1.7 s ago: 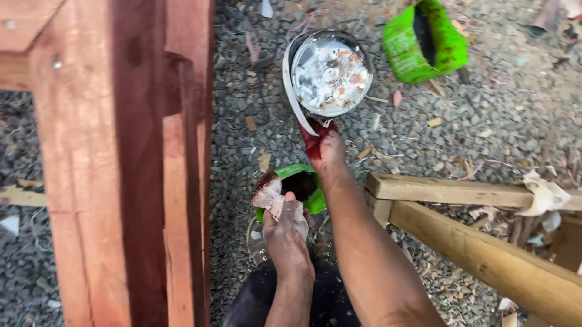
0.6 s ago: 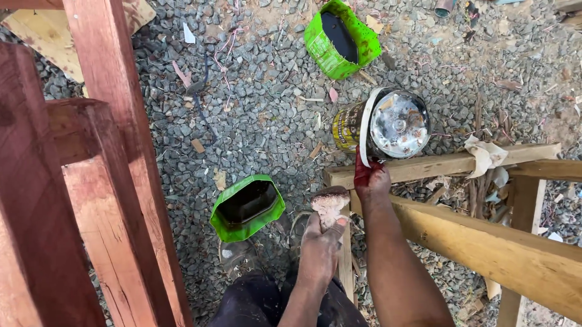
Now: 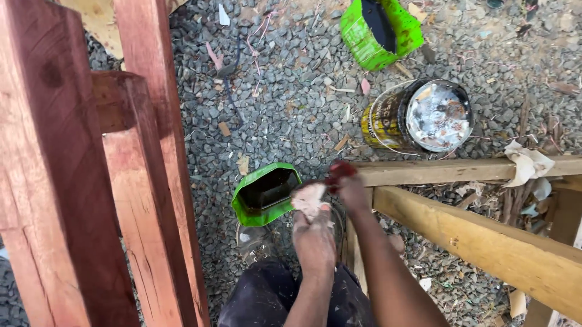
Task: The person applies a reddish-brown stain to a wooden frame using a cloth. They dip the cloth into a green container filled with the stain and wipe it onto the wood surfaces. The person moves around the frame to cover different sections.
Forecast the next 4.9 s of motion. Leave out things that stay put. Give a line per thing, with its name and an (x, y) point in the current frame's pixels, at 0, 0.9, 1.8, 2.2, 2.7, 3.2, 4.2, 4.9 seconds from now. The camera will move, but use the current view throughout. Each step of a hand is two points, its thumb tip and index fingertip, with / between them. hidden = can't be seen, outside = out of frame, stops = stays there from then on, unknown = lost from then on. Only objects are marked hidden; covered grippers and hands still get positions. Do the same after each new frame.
green plastic stain container: (266, 193) (291, 172) hidden hidden hidden hidden hidden hidden
stained cloth pad: (308, 197) (230, 216) outside outside hidden hidden hidden hidden
left hand: (324, 207)/(318, 206) (239, 229)/(230, 230) unknown
right hand: (339, 177)/(335, 162) (330, 190)/(324, 185) outside unknown

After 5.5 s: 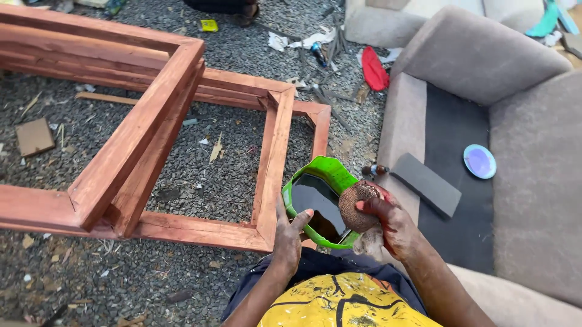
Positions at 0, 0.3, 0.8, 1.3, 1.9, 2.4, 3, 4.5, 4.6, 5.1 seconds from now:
green plastic stain container: (322, 203) (355, 175) (395, 166) (433, 161) (433, 168) (428, 168) (420, 167) (417, 159) (421, 162) (440, 166)
stained cloth pad: (362, 214) (385, 188) (435, 148) (435, 157) (414, 167) (436, 170) (447, 176) (444, 160) (431, 150) (413, 168)
left hand: (312, 206)/(281, 189) (345, 184)/(311, 173) (381, 166)/(348, 161) (417, 148)/(382, 146) (415, 154)/(380, 153) (409, 154)/(374, 155) (402, 151)/(370, 157) (395, 144)/(370, 146) (400, 144)/(375, 146) (416, 146)/(388, 146)
right hand: (359, 203)/(353, 186) (384, 164)/(371, 164) (430, 153)/(420, 133) (444, 158)/(430, 152) (423, 170)/(420, 171) (442, 157)/(427, 159) (444, 175)/(430, 174) (447, 155)/(435, 156) (442, 155)/(427, 146) (434, 170)/(426, 165)

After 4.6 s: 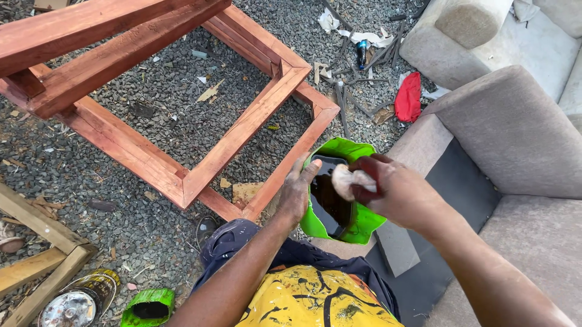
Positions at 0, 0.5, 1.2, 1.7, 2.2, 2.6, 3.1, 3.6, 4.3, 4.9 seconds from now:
green plastic stain container: (340, 191) (354, 204) (344, 195) (332, 192) (316, 190) (283, 172) (244, 161) (239, 168) (268, 147) (319, 149)
stained cloth pad: (349, 181) (336, 195) (361, 210) (358, 227) (346, 213) (278, 189) (247, 190) (234, 189) (289, 179) (343, 157)
left hand: (320, 157)/(309, 150) (334, 167)/(321, 157) (325, 160)/(312, 155) (316, 155)/(305, 157) (303, 152)/(295, 154) (267, 133)/(268, 137) (225, 125)/(233, 132) (217, 129)/(229, 134) (249, 122)/(252, 121) (308, 134)/(300, 132)
right hand: (354, 192)/(351, 175) (356, 208)/(352, 199) (368, 201)/(357, 198) (360, 216)/(345, 214) (333, 197)/(325, 200) (270, 181)/(279, 186) (251, 173)/(244, 167) (246, 180)/(239, 172) (293, 162)/(291, 167) (351, 154)/(349, 148)

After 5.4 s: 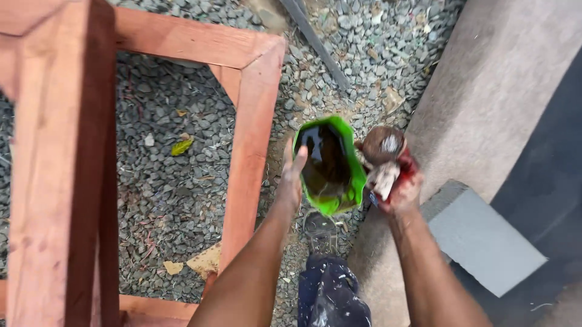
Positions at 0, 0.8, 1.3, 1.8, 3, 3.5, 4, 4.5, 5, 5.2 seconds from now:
green plastic stain container: (328, 164) (338, 83) stops
stained cloth pad: (383, 156) (398, 95) (376, 157) (319, 151) (288, 44) (267, 183) (277, 130) (278, 116) (273, 142) (303, 147)
left hand: (309, 150)/(293, 137) (297, 123)/(290, 107) (293, 11)/outside (250, 71)/(259, 95) (249, 64)/(249, 104) (248, 64)/(250, 100) (249, 63)/(250, 102) (248, 64)/(250, 102) (252, 65)/(256, 98) (254, 65)/(257, 102)
right hand: (400, 145)/(383, 145) (406, 96)/(405, 85) (398, 164)/(386, 156) (329, 149)/(324, 136) (289, 61)/(283, 61) (266, 187)/(265, 179) (271, 129)/(272, 145) (279, 110)/(286, 108) (271, 145)/(273, 134) (303, 157)/(307, 133)

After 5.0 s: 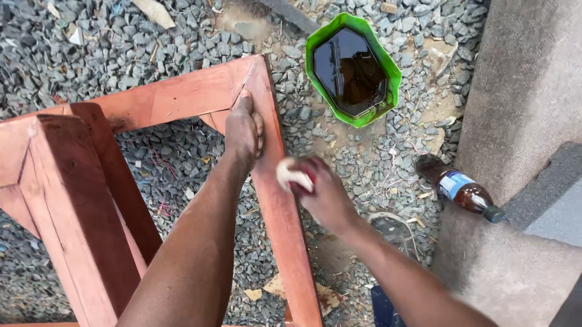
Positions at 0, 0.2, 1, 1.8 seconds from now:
stained cloth pad: (292, 175) (329, 168) (342, 70) (334, 83)
left hand: (244, 94)/(260, 128) (247, 92)/(265, 130) (250, 98)/(266, 108) (250, 90)/(267, 111)
right hand: (290, 180)/(289, 166) (333, 179)/(329, 149) (347, 80)/(346, 63) (337, 82)/(333, 69)

